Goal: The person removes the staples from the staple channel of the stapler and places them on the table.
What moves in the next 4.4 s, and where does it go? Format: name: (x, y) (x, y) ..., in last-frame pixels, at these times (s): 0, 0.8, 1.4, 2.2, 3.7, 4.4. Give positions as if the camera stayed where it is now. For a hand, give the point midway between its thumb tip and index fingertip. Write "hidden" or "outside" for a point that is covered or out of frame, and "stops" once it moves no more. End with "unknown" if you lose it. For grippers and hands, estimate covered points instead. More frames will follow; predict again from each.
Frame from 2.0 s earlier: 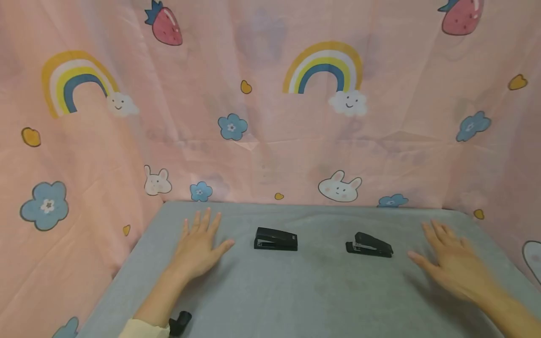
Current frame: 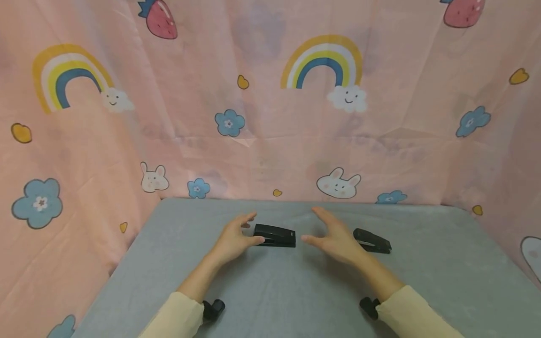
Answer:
black stapler: (275, 236) (274, 236) (275, 237) (280, 245) (302, 287) (301, 287)
left hand: (268, 224) (270, 228) (270, 231) (273, 238) (291, 285) (289, 284)
right hand: (315, 221) (296, 236) (300, 239) (305, 246) (329, 291) (324, 288)

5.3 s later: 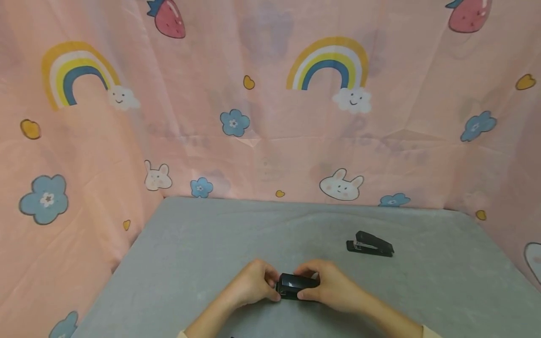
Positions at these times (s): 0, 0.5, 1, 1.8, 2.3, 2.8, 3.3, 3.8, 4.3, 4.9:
black stapler: (298, 286) (296, 286) (298, 285) (303, 286) (305, 287) (306, 288) (308, 288) stops
right hand: (302, 285) (297, 286) (298, 282) (308, 277) (315, 277) (321, 276) (326, 276) (332, 277) (336, 278) (340, 278)

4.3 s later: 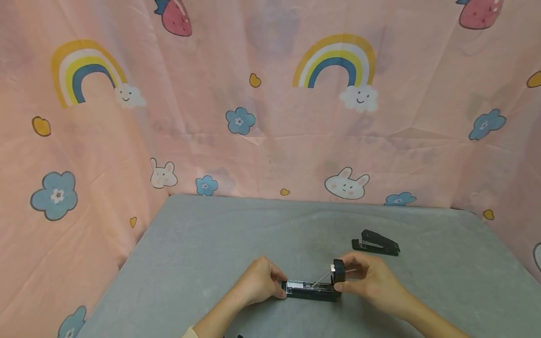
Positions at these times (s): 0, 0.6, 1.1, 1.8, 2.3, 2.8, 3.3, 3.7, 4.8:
black stapler: (316, 287) (317, 288) (318, 287) (319, 288) (320, 288) (325, 288) (330, 288) (333, 289) (335, 289)
right hand: (342, 276) (346, 277) (347, 276) (350, 277) (353, 277) (358, 278) (365, 279) (372, 284) (375, 267)

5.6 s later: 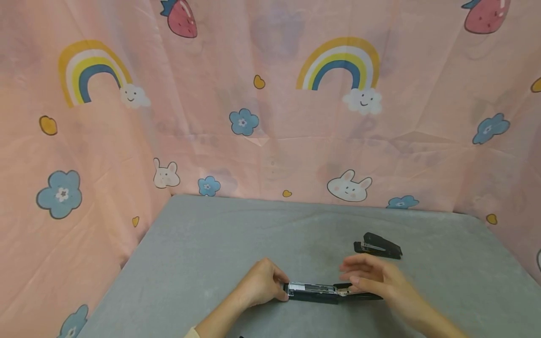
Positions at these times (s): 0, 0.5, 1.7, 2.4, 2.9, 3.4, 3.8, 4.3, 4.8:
black stapler: (334, 292) (316, 292) (355, 289) (354, 289) (311, 293) (324, 294) (334, 293) stops
silver strip of staples: (298, 287) (298, 287) (297, 286) (295, 287) (307, 283) (327, 283) (344, 282) (370, 281) (395, 283)
right hand: (353, 266) (329, 278) (312, 286) (305, 286) (319, 282) (340, 279) (357, 280) (384, 279) (406, 280)

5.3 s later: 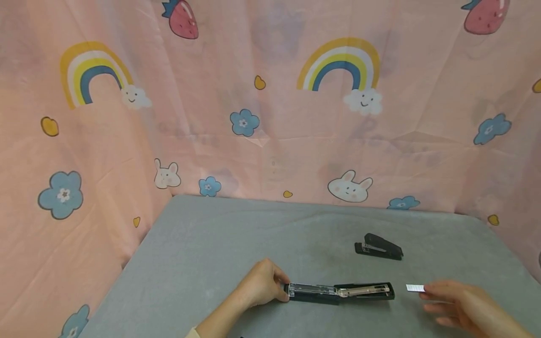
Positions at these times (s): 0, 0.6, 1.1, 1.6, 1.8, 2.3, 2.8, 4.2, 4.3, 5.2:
black stapler: (338, 292) (338, 292) (339, 292) (339, 292) (340, 292) (339, 292) (340, 293) (316, 260) (312, 256) (288, 238)
silver strip of staples: (415, 288) (415, 299) (418, 303) stops
left hand: (296, 292) (296, 292) (296, 292) (296, 292) (296, 292) (296, 292) (295, 293) (274, 260) (271, 256) (254, 238)
right hand: (427, 287) (429, 300) (434, 306) unknown

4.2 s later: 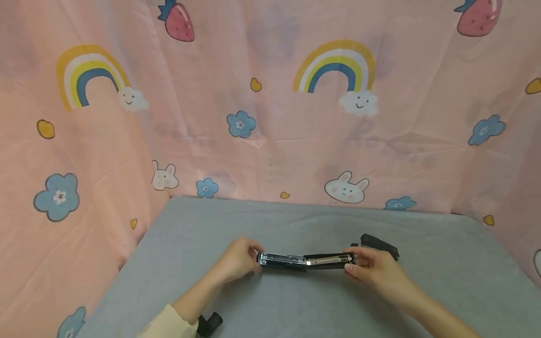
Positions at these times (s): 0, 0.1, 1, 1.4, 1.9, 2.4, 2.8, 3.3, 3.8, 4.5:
black stapler: (306, 262) (302, 258) (280, 240) stops
left hand: (270, 261) (268, 256) (251, 239) (248, 240) (247, 240) (255, 226) (279, 232) (313, 239) (342, 234) (367, 236)
right hand: (350, 258) (345, 254) (318, 235) (314, 231) (316, 228) (336, 223) (365, 228) (398, 230) (405, 235) (399, 245)

